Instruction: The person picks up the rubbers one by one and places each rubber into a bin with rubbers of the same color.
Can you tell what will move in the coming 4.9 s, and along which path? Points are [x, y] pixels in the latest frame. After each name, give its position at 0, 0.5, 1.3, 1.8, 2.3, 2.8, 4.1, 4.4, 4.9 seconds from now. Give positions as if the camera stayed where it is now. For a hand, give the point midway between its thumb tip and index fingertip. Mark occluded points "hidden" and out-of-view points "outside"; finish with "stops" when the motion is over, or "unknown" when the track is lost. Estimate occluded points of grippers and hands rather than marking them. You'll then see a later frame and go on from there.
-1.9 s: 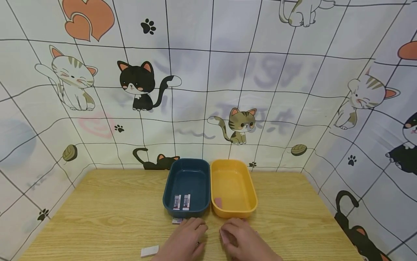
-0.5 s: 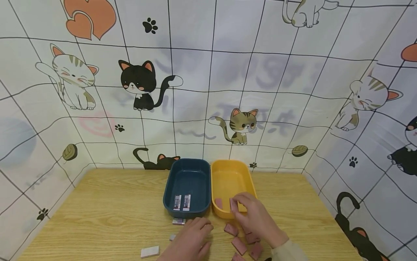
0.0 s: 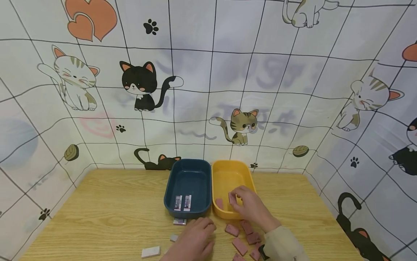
left hand: [217, 238] [218, 239] [222, 240] [223, 241] [222, 241] [218, 238] [194, 235] [188, 234] [185, 238]
right hand: [233, 199] [232, 201] [230, 203] [231, 204] [230, 203] [232, 194] [231, 213] [229, 218] [225, 227]

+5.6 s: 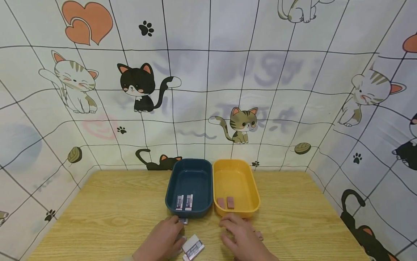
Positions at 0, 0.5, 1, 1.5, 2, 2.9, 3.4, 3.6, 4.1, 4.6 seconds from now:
left hand: [186, 237] [188, 235] [184, 238] [181, 238] [182, 235] [189, 218] [192, 206] [197, 202] [201, 195] [205, 198]

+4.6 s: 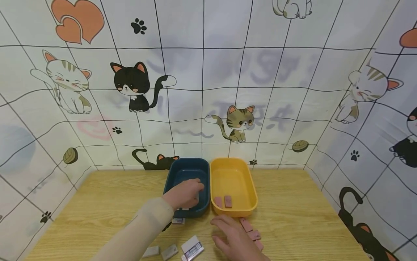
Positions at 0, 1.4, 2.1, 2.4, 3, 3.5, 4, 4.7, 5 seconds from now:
left hand: [202, 197] [200, 202] [197, 192] [194, 193] [194, 203] [199, 210] [206, 218] [213, 231] [214, 234]
right hand: [213, 230] [212, 233] [214, 229] [217, 227] [222, 222] [225, 221] [225, 220] [233, 232] [232, 243]

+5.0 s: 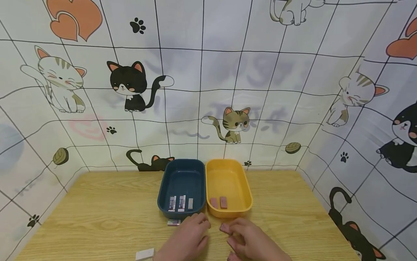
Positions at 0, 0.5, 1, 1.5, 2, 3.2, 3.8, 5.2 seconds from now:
pink rubber: [233, 244] [233, 244] [234, 245] [234, 245] [233, 244] [238, 215] [234, 200] [230, 201]
left hand: [211, 234] [214, 238] [214, 238] [212, 236] [211, 236] [219, 234] [222, 233] [225, 237]
right hand: [229, 242] [230, 247] [232, 248] [231, 250] [231, 249] [238, 215] [235, 200] [233, 202]

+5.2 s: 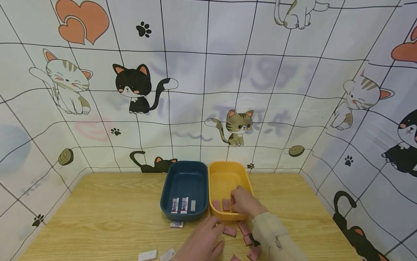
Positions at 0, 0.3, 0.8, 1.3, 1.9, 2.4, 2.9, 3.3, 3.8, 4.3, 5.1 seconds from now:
left hand: [228, 240] [227, 240] [227, 237] [223, 238] [215, 237] [207, 236] [199, 237] [192, 236] [183, 233] [184, 234] [186, 236]
right hand: [236, 205] [236, 205] [236, 205] [235, 198] [234, 197] [233, 206] [231, 214] [228, 222] [226, 227] [223, 230] [220, 233]

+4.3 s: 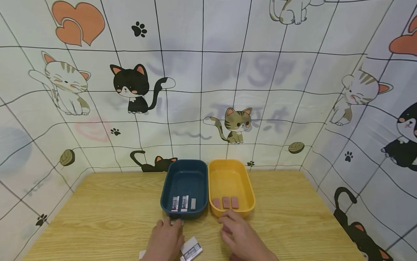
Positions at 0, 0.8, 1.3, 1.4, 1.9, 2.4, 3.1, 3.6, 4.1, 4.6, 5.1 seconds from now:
left hand: [184, 232] [186, 233] [179, 232] [178, 233] [178, 232] [184, 231] [189, 216] [193, 206] [197, 200] [201, 198] [204, 199]
right hand: [222, 228] [219, 230] [218, 233] [217, 234] [217, 235] [217, 234] [217, 234] [218, 233] stops

